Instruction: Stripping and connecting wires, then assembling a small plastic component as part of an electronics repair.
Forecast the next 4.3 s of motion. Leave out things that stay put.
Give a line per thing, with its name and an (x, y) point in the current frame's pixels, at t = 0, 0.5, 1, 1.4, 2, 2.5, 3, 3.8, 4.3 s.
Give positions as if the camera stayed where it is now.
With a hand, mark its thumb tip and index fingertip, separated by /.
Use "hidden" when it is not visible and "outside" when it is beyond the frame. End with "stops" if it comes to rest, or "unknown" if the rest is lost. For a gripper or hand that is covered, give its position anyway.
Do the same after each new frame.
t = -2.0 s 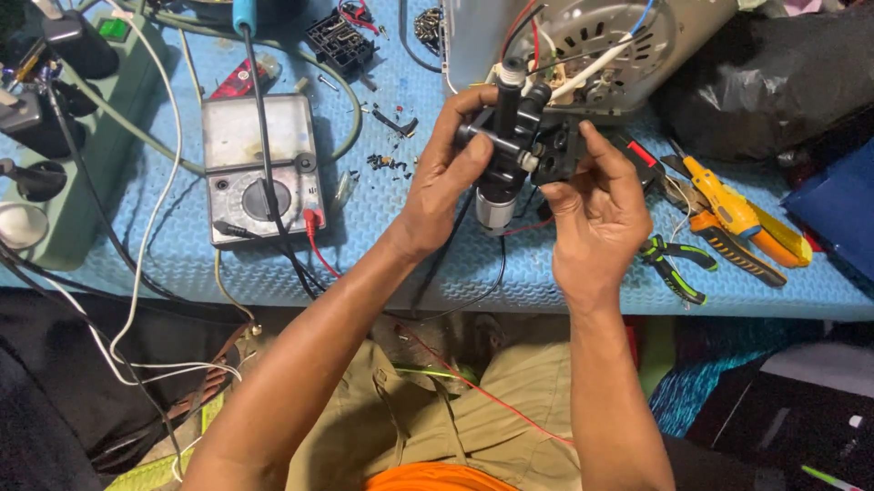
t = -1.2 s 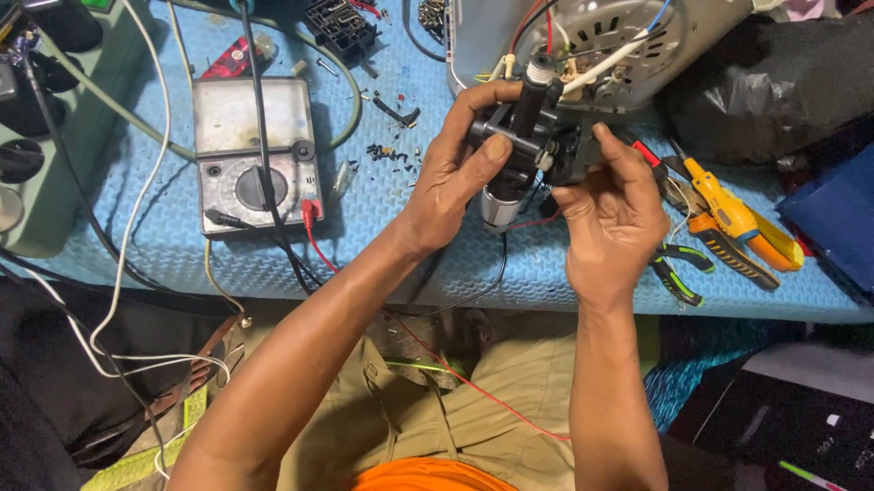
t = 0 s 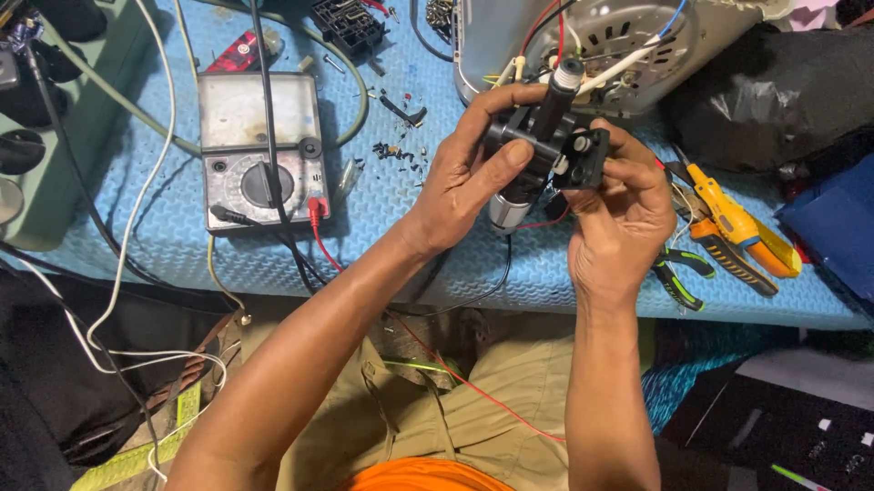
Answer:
black plastic pump assembly with silver motor: (530, 147) (530, 147) (534, 148) (533, 149) (533, 150) (529, 151) (537, 149) (544, 162) (539, 158)
small black plastic cover plate: (586, 160) (585, 160) (584, 160) (579, 161) (578, 161) (570, 161) (578, 163) (590, 179) (585, 175)
left hand: (524, 149)/(540, 93) (525, 150)/(535, 91) (528, 154)/(538, 95) (526, 154)/(538, 97) (528, 154)/(538, 98) (510, 141)/(526, 90) (515, 142)/(530, 91) (537, 172)/(545, 108) (534, 171)/(540, 106)
right hand: (562, 191)/(606, 171) (564, 191)/(606, 176) (570, 193)/(608, 158) (603, 173)/(598, 138) (601, 172)/(589, 137) (558, 201)/(587, 139) (564, 200)/(601, 157) (575, 209)/(630, 191) (569, 207)/(607, 158)

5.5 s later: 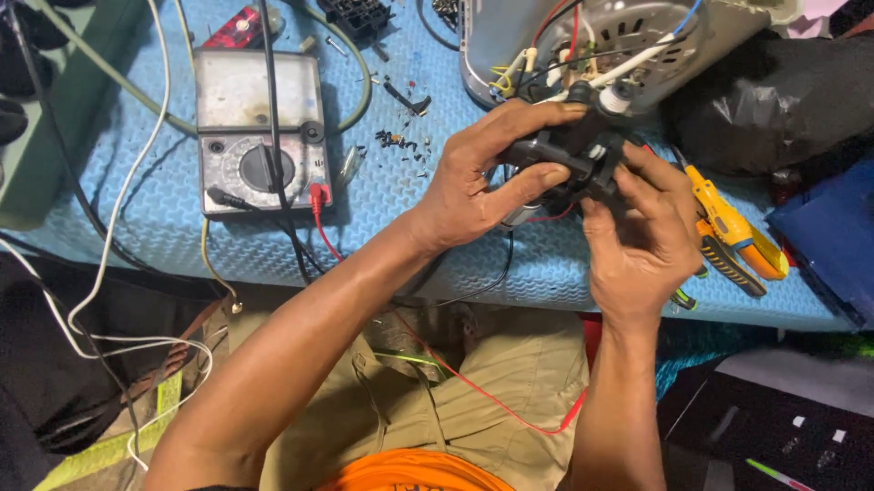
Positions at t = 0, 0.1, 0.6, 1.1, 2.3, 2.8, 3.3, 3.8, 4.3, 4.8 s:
black plastic pump assembly with silver motor: (560, 154) (558, 153) (551, 158) (547, 171) (556, 177) (542, 256) (529, 265) (531, 275) (523, 278) (515, 271)
small black plastic cover plate: (604, 166) (602, 167) (593, 170) (592, 189) hidden hidden hidden hidden hidden hidden
left hand: (560, 178)/(574, 116) (559, 179)/(571, 117) (545, 186)/(551, 122) (543, 195)/(547, 139) (571, 236)/(554, 107) (558, 323)/(573, 200) (542, 318)/(564, 215) (538, 329)/(559, 255) (541, 321)/(549, 263) (528, 332)/(540, 242)
right hand: (583, 200)/(614, 175) (582, 201)/(612, 176) (571, 203)/(598, 172) (574, 210)/(601, 178) (565, 241)/(629, 216) (556, 322)/(610, 207) (538, 315)/(596, 243) (547, 315)/(592, 256) (532, 316)/(574, 274) (509, 325)/(523, 237)

